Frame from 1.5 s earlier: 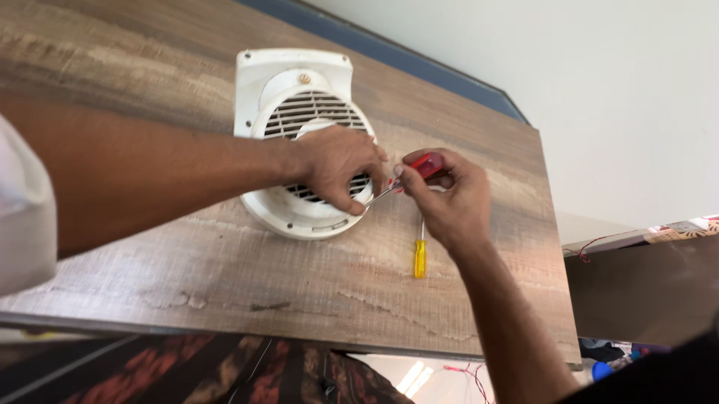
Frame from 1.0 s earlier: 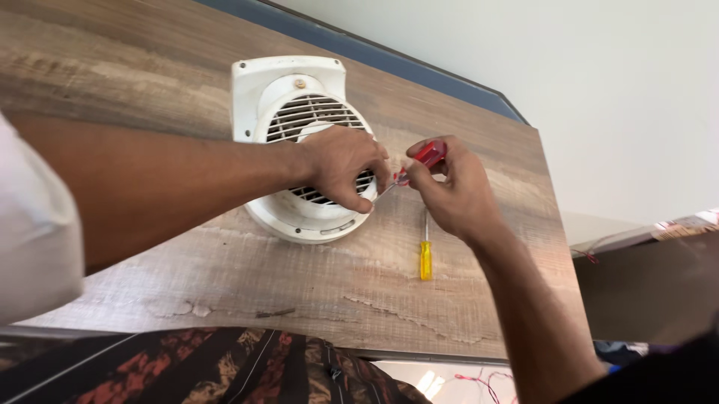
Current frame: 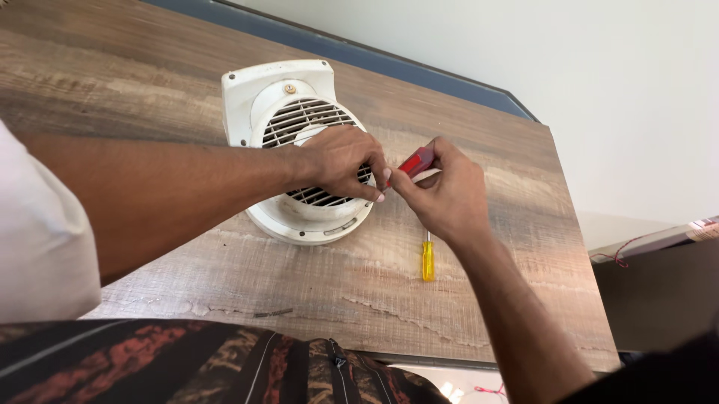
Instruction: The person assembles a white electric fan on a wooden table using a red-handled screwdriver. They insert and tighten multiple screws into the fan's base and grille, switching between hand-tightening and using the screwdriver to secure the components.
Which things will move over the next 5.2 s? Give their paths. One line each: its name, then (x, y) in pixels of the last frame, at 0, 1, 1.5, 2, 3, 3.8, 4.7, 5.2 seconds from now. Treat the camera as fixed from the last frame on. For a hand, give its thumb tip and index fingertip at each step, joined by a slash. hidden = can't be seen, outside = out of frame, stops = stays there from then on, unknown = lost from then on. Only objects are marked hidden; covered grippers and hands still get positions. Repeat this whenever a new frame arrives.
left hand: (378, 204)/(373, 192) (378, 208)/(376, 189) (383, 202)/(373, 191) (371, 211)/(372, 200) (381, 209)/(380, 195) (368, 212)/(374, 206) (382, 212)/(372, 200) (384, 204)/(374, 194)
right hand: (395, 177)/(417, 168) (397, 163)/(418, 159) (397, 175)/(405, 138) (397, 178)/(410, 157) (402, 187)/(402, 162) (399, 177)/(428, 178) (393, 185)/(418, 178) (400, 177)/(409, 142)

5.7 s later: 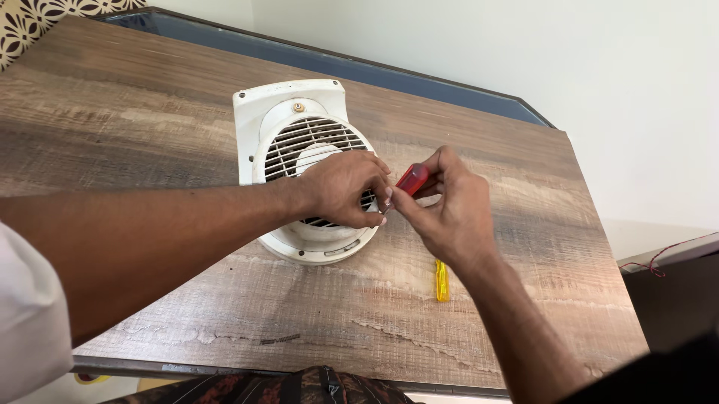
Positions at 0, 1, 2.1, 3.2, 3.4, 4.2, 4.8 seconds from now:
left hand: (379, 222)/(373, 211) (370, 226)/(377, 206) (364, 242)/(380, 208) (363, 245)/(376, 199) (375, 238)/(378, 201) (376, 228)/(376, 213) (380, 222)/(376, 212)
right hand: (394, 191)/(416, 180) (397, 194)/(420, 184) (392, 195)/(414, 187) (386, 188)/(413, 181) (383, 183)/(416, 188) (397, 194)/(397, 174) (386, 185)/(414, 184)

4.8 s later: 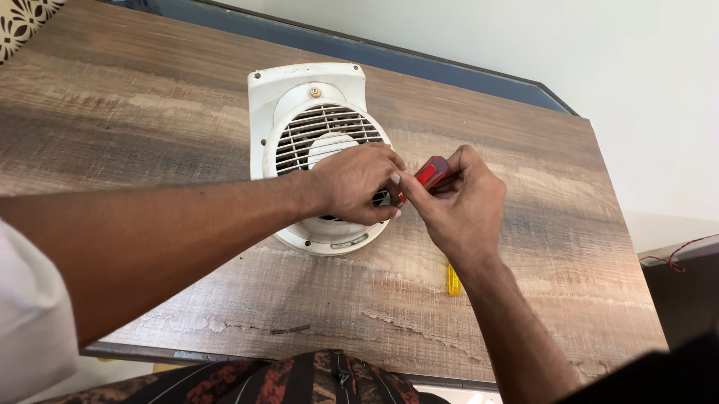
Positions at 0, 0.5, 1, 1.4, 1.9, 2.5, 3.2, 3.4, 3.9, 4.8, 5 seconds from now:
right hand: (402, 178)/(432, 176) (421, 192)/(410, 165) (412, 176)/(438, 170) (410, 199)/(420, 156) (416, 192)/(421, 171) (409, 187)/(429, 159) (419, 174)/(430, 155) (417, 175)/(436, 162) (410, 192)/(409, 156) (411, 196)/(423, 164) (422, 187)/(418, 149)

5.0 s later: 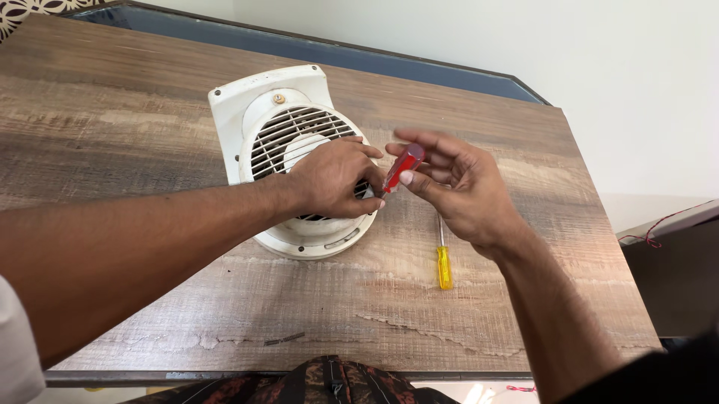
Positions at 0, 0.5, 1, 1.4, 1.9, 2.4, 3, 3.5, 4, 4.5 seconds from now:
red-handled screwdriver: (400, 169) (401, 173) (404, 169) (399, 159) (400, 165) (409, 160) (417, 159) (419, 162) (410, 160) (406, 160)
left hand: (378, 204)/(370, 200) (382, 213)/(377, 199) (384, 204)/(374, 199) (372, 215)/(374, 195) (383, 205)/(374, 196) (371, 212)/(379, 193) (369, 215)/(378, 202) (370, 210)/(382, 193) (391, 202)/(380, 191) (387, 201)/(375, 194)
right hand: (403, 181)/(397, 144) (402, 180)/(406, 161) (397, 182)/(401, 154) (399, 171)/(397, 147) (395, 173)/(402, 151) (405, 164)/(406, 137) (418, 166)/(420, 134) (415, 166)/(421, 137) (396, 160)/(426, 148) (402, 169)/(398, 129)

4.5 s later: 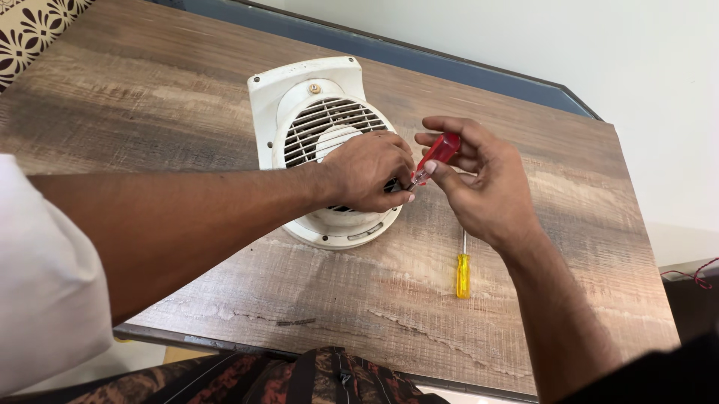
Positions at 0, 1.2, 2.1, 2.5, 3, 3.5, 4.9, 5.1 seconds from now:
red-handled screwdriver: (434, 159) (434, 174) (443, 163) (443, 160) (448, 163) (443, 160) (437, 164) (438, 164)
right hand: (428, 168)/(428, 127) (434, 178)/(437, 162) (428, 158)/(457, 158) (432, 167)/(450, 125) (433, 151)/(465, 157) (427, 163)/(460, 132) (444, 166)/(440, 130) (434, 162)/(453, 153)

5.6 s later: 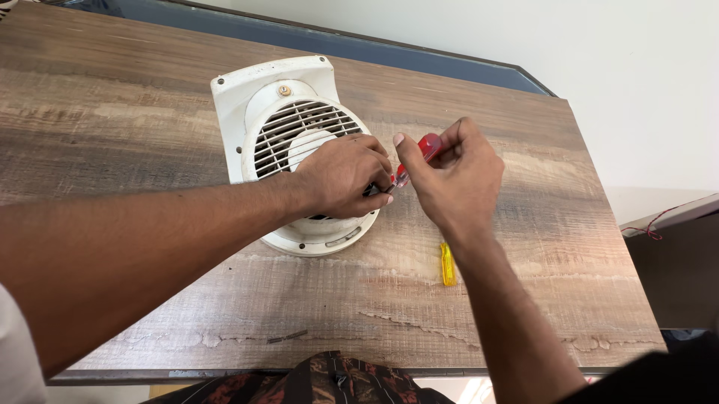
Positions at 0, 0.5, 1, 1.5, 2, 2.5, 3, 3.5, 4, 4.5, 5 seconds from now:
right hand: (407, 143)/(434, 150) (423, 158)/(418, 126) (408, 139)/(430, 150) (416, 173)/(413, 121) (405, 160)/(418, 156) (388, 159)/(415, 140) (409, 165)/(406, 142) (388, 146)/(420, 153) (419, 161)/(408, 124) (388, 140)/(411, 161) (406, 171)/(414, 118)

